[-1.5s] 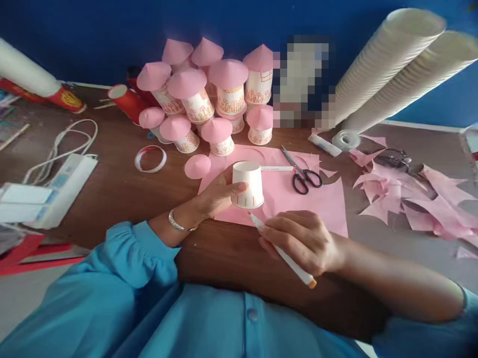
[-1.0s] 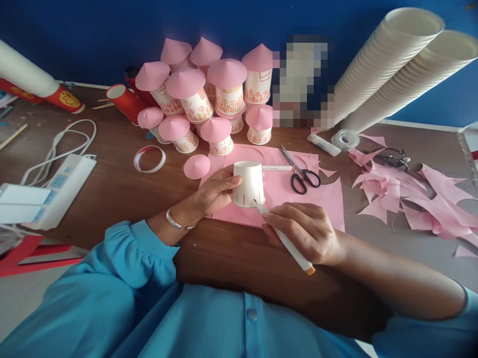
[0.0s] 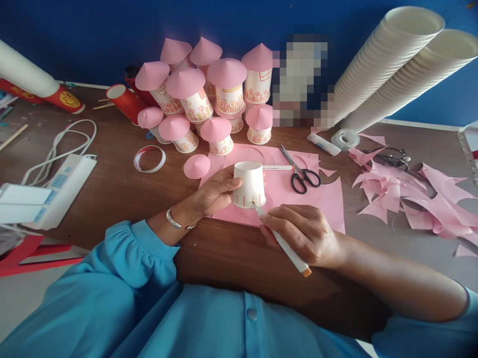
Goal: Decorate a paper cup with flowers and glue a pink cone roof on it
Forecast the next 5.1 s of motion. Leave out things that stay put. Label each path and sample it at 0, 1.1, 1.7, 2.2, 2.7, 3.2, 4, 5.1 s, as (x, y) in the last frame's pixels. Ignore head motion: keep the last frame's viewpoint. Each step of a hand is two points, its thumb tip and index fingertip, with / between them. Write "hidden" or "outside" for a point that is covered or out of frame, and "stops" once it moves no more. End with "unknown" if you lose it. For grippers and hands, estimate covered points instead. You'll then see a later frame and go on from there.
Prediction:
left hand: (243, 179)/(259, 170) (243, 174)/(259, 159) (242, 177)/(260, 168) (242, 176)/(260, 162) (242, 175)/(257, 167) (251, 183)/(251, 168) (253, 189)/(252, 170) (244, 178)/(256, 160)

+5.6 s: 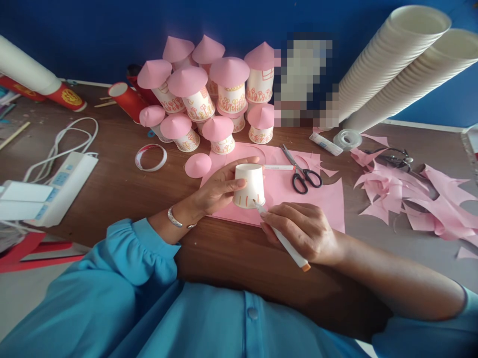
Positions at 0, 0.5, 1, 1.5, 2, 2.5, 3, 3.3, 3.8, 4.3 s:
left hand: (248, 180)/(258, 161) (247, 180)/(258, 159) (236, 174)/(256, 159) (239, 173)/(250, 157) (244, 178)/(253, 158) (247, 182)/(256, 160) (245, 181)/(255, 160) (244, 181)/(255, 161) (249, 185)/(256, 163) (251, 185)/(257, 163)
right hand: (267, 220)/(264, 222) (265, 225)/(265, 232) (268, 221)/(267, 225) (266, 227)/(266, 228) (267, 223)/(266, 226) (264, 223)/(265, 228) stops

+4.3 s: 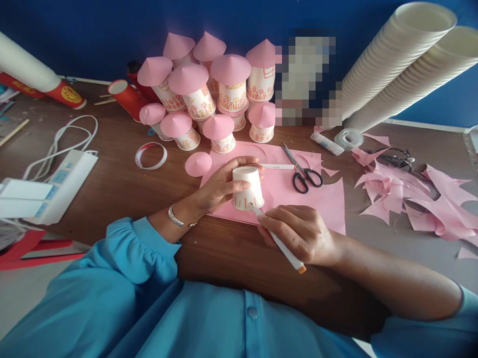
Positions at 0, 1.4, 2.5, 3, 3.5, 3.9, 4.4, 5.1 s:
left hand: (251, 184)/(258, 162) (234, 177)/(248, 160) (247, 183)/(254, 162) (251, 186)/(256, 164) (249, 186)/(255, 163) (239, 181)/(251, 161) (239, 183)/(253, 162) (246, 181)/(251, 158)
right hand: (264, 224)/(264, 229) (264, 230)/(265, 231) (262, 227)/(261, 225) (261, 222)/(261, 222) (262, 228)/(261, 229) (266, 222)/(263, 225) (264, 224)/(263, 227) (262, 234)/(263, 232)

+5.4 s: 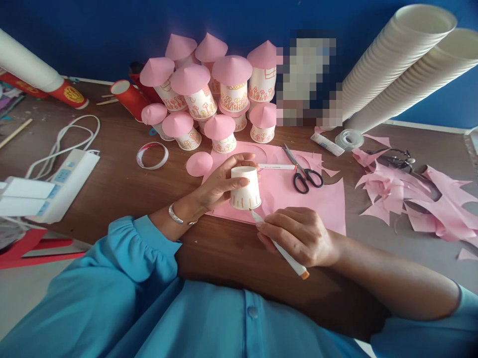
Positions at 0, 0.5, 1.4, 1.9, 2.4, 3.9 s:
white marker with orange end: (279, 244) (280, 244) (280, 243) (290, 226) (307, 173) (288, 179)
left hand: (249, 181)/(253, 158) (249, 180)/(256, 159) (249, 182)/(252, 157) (255, 212)/(262, 163) (241, 168)/(240, 155) (250, 171)/(247, 166)
right hand: (261, 232)/(261, 230) (261, 231)/(262, 229) (263, 231)/(263, 232) (271, 220)/(271, 213) (293, 176)/(290, 158) (282, 180)/(274, 175)

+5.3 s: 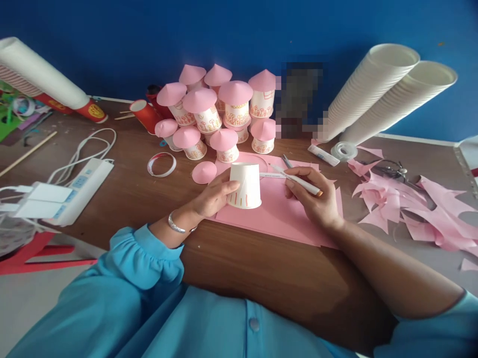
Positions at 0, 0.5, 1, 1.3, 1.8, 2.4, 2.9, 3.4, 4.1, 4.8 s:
white paper cup with orange strokes: (245, 186) (246, 184) (250, 183) (252, 188) stops
white marker with orange end: (299, 181) (315, 182) (312, 200) (304, 227) (297, 239) (295, 238) (295, 235) stops
left hand: (240, 183)/(254, 175) (237, 173)/(258, 176) (253, 203)/(259, 164) (261, 215)/(260, 164) (264, 219)/(263, 168) (263, 219)/(263, 167) (257, 215)/(259, 162) (259, 218)/(262, 165) stops
right hand: (287, 182)/(286, 176) (306, 176)/(307, 182) (291, 198)/(288, 196) (280, 218)/(275, 212) (273, 223)/(269, 223) (275, 221)/(273, 220) (274, 219)/(272, 216) stops

